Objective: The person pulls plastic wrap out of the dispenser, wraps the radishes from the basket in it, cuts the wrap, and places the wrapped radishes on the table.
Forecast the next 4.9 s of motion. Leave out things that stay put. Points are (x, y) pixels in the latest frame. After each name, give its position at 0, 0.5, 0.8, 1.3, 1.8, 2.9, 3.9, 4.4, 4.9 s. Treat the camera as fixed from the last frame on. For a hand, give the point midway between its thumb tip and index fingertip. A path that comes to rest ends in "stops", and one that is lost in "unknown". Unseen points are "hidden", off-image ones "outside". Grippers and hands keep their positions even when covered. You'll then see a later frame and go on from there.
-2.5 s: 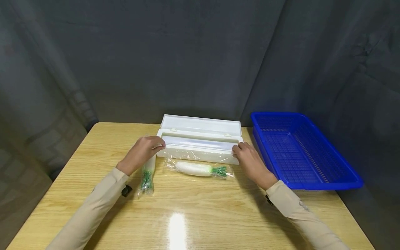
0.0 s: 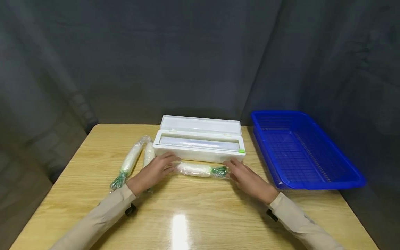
white radish in plastic wrap: (199, 170) (199, 171) (199, 171) (200, 172) (199, 172) (202, 175) (189, 184) (164, 182) (131, 172)
left hand: (180, 166) (180, 173) (178, 174) (185, 173) (181, 171) (188, 173) (194, 182) (165, 180) (131, 168)
right hand: (228, 173) (226, 177) (226, 177) (223, 178) (223, 178) (224, 185) (207, 197) (218, 183) (225, 176)

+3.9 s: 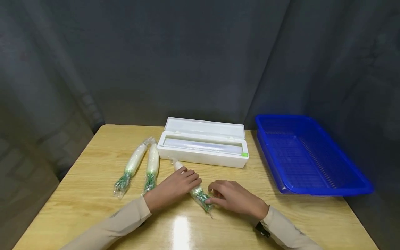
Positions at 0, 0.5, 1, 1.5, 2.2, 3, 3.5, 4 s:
white radish in plastic wrap: (192, 185) (168, 183) (135, 172) (121, 157) (114, 162) (113, 165) (107, 161) (113, 168)
left hand: (196, 184) (169, 181) (135, 168) (114, 162) (106, 166) (104, 170) (94, 168) (100, 163)
right hand: (209, 199) (220, 186) (227, 179) (231, 178) (231, 183) stops

